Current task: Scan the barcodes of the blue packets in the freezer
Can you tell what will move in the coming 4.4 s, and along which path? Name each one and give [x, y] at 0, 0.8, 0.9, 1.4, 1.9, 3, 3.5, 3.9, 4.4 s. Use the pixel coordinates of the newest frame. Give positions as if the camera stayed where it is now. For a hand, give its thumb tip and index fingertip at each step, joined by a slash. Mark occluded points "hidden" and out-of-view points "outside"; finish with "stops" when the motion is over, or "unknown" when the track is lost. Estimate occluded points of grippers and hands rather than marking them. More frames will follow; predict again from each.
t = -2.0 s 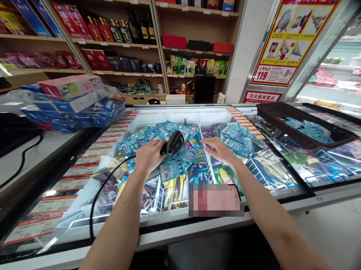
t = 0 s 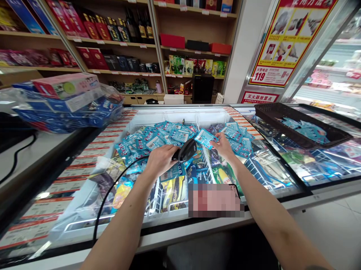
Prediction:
black barcode scanner: [186, 151] [183, 149] [183, 149] [178, 147] [170, 142] [173, 142] [178, 145] [186, 150] [186, 150]
blue packet: [205, 139] [223, 132] [225, 133] [228, 135] hidden hidden hidden hidden hidden
blue packet: hidden hidden hidden hidden hidden [196, 165] [204, 146] [207, 137] [205, 138]
left hand: [178, 158]/[179, 150] [176, 156]/[176, 148] [175, 156]/[176, 148] [170, 154]/[171, 146] [163, 151]/[163, 144] [165, 151]/[165, 144] [169, 153]/[171, 146] [177, 157]/[179, 150] [178, 158]/[179, 151]
right hand: [210, 142]/[215, 137] [229, 133]/[234, 128] [231, 133]/[235, 129] [225, 137]/[227, 134] [218, 140]/[218, 136] [204, 156]/[201, 155] [205, 149]/[208, 141] [212, 140]/[214, 136] [210, 141]/[212, 136]

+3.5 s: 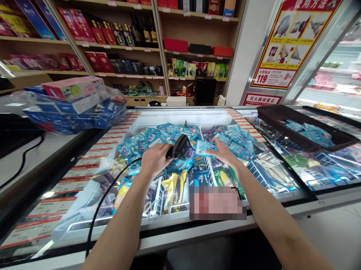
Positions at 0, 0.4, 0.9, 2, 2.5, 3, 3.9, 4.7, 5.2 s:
black barcode scanner: [180, 147] [188, 152] [188, 152] [185, 151] [175, 144] [169, 142] [175, 147] [184, 152] [188, 152]
blue packet: [205, 148] [209, 139] [207, 140] [227, 136] [225, 135] hidden hidden hidden hidden
blue packet: hidden hidden hidden hidden hidden hidden [196, 148] [210, 141] [208, 139]
left hand: [171, 155]/[173, 148] [178, 159]/[181, 152] [180, 159]/[181, 152] [176, 158]/[178, 151] [168, 152]/[167, 147] [162, 151]/[161, 144] [167, 155]/[168, 148] [174, 158]/[177, 151] [179, 160]/[181, 152]
right hand: [207, 151]/[210, 143] [214, 142]/[216, 138] [212, 143]/[214, 138] [227, 139]/[230, 131] [218, 140]/[220, 131] [202, 149]/[200, 140] [204, 148]/[196, 147] [214, 141]/[216, 142] [213, 142]/[218, 143]

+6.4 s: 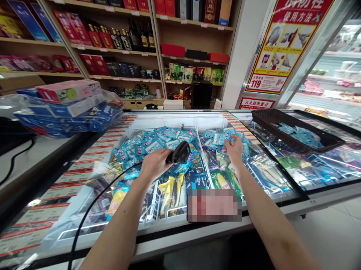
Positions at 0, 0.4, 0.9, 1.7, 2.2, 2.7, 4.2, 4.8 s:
black barcode scanner: [180, 153] [174, 149] [169, 147] [167, 146] [171, 149] [175, 150] [179, 153] [175, 151]
blue packet: hidden hidden hidden [184, 153] [190, 151] [200, 143] [223, 136] [224, 137]
left hand: [171, 160]/[173, 154] [167, 157]/[167, 150] [162, 156]/[161, 150] [161, 156]/[160, 149] [164, 157]/[164, 150] [167, 159]/[168, 152] [170, 161]/[173, 153] [168, 159]/[168, 153]
right hand: [226, 139]/[230, 137] [225, 140]/[227, 137] [221, 142]/[223, 138] [190, 163]/[190, 159] [194, 156]/[197, 149] [205, 146]/[209, 141] [226, 138]/[229, 134] [214, 144]/[218, 135]

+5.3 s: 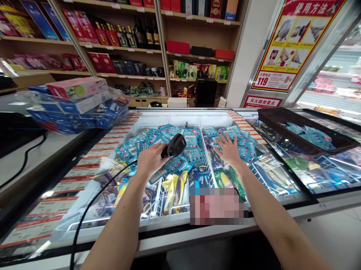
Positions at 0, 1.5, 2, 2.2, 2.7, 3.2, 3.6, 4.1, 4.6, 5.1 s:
black barcode scanner: [175, 146] [178, 148] [183, 151] [185, 153] [187, 153] [185, 152] [180, 150] [176, 145] stops
blue packet: [193, 155] [205, 158] [209, 144] [208, 144] [208, 143] [223, 135] [236, 134] [236, 135] hidden hidden
left hand: [169, 155]/[168, 147] [169, 156]/[170, 149] [175, 160]/[176, 152] [177, 161]/[179, 153] [177, 161]/[180, 154] [176, 161]/[178, 154] [173, 158]/[174, 151] [169, 154]/[169, 147] stops
right hand: [215, 147]/[215, 139] [210, 166]/[208, 151] [213, 148]/[213, 139] [213, 147]/[213, 139] [212, 146]/[213, 140] [224, 138]/[226, 131] [234, 137]/[244, 131] [219, 141]/[219, 133] [203, 157]/[198, 152] [203, 154]/[198, 149]

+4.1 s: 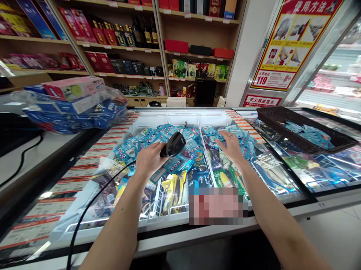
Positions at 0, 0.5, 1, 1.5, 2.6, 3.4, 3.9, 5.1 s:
black barcode scanner: [175, 145] [174, 145] [176, 146] [178, 148] [186, 151] [182, 148] [177, 147] [158, 142]
blue packet: hidden [196, 146] [195, 151] [200, 150] [205, 142] [210, 139] [231, 133] hidden
left hand: [168, 154]/[167, 147] [168, 154]/[167, 147] [169, 156]/[169, 148] [169, 157]/[170, 149] [178, 161]/[179, 156] [175, 158]/[174, 152] [171, 155]/[170, 148] [152, 152]/[151, 144]
right hand: [218, 141]/[218, 132] [203, 156]/[197, 152] [202, 154]/[197, 148] [202, 155]/[204, 139] [208, 148]/[208, 144] [212, 144]/[215, 137] [233, 136]/[239, 130] [200, 148]/[198, 141]

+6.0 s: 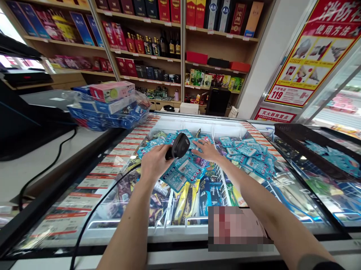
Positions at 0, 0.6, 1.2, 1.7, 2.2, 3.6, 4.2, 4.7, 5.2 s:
black barcode scanner: [179, 146] [180, 149] [180, 150] [189, 153] [201, 160] [198, 158] [191, 153] [191, 153] [195, 156]
blue packet: [195, 145] [195, 145] [197, 148] [229, 148] [234, 153] [242, 150] [232, 152] stops
blue packet: hidden hidden hidden [209, 164] [209, 164] [209, 164] [209, 164] [220, 173] [226, 168]
left hand: [172, 156]/[172, 149] [174, 159]/[173, 150] [173, 159]/[173, 151] [181, 161]/[182, 154] [192, 167]/[194, 160] [190, 166]/[191, 158] [185, 162]/[184, 154] [185, 162]/[184, 154] [188, 164]/[188, 156]
right hand: [193, 150]/[193, 140] [201, 163]/[200, 151] [198, 148]/[202, 147] [229, 148]/[231, 145] [235, 156]/[238, 149] [237, 155]/[240, 145] [230, 160]/[227, 149] [221, 175]/[218, 160] [230, 160]/[228, 154]

